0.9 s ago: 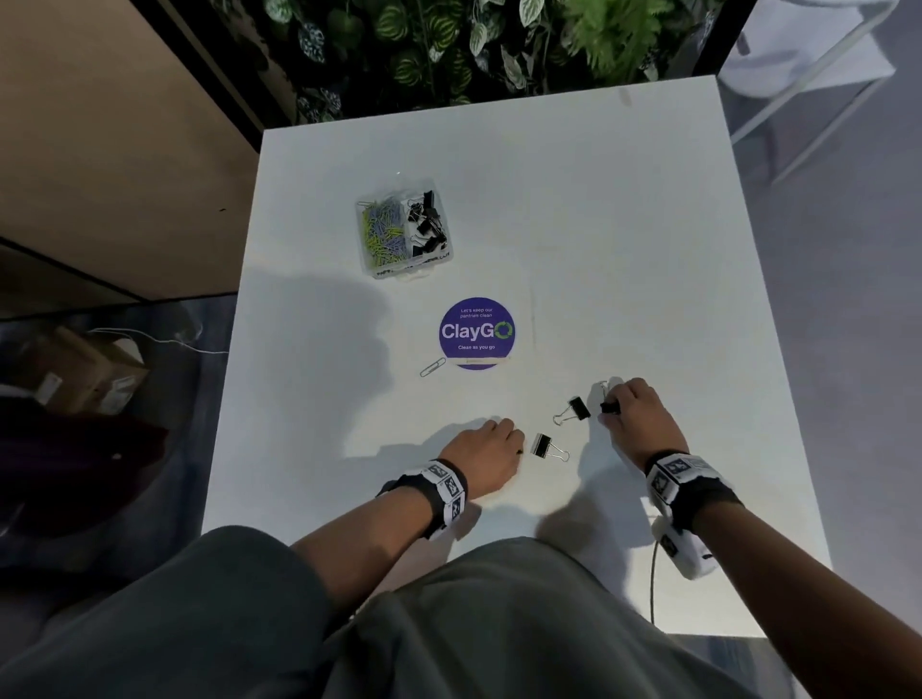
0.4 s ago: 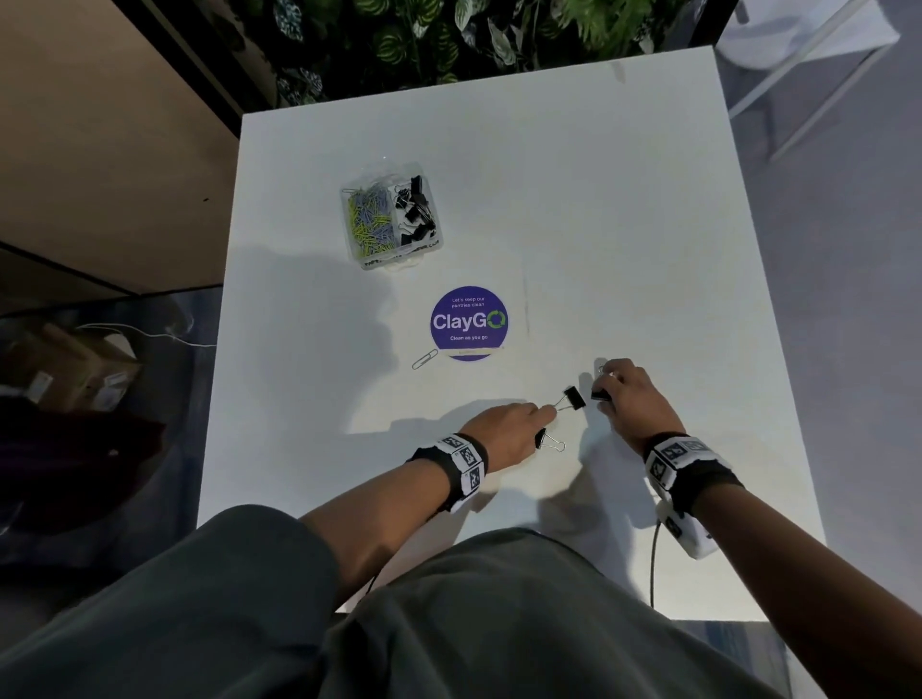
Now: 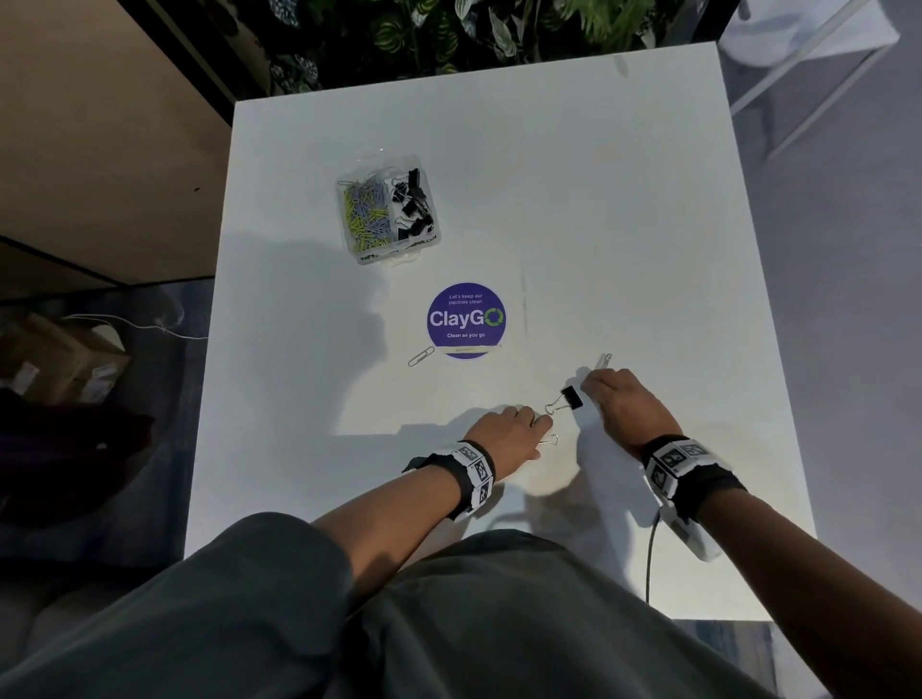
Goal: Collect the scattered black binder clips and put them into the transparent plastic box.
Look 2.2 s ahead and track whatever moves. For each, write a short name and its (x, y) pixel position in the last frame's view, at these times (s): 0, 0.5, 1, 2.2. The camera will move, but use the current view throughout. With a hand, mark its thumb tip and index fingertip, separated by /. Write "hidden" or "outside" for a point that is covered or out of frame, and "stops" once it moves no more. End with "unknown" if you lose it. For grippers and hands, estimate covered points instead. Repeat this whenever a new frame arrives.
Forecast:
black binder clip: (571, 396) (552, 409) (468, 253) hidden
black binder clip: (501, 382) (459, 315) hidden hidden
left hand: (534, 450)/(537, 421) (468, 317)/(458, 305) (388, 201)/(397, 208) (412, 349)/(410, 350)
right hand: (606, 409)/(584, 387) (567, 430)/(552, 408) (474, 240)/(473, 252) (495, 330)/(484, 327)

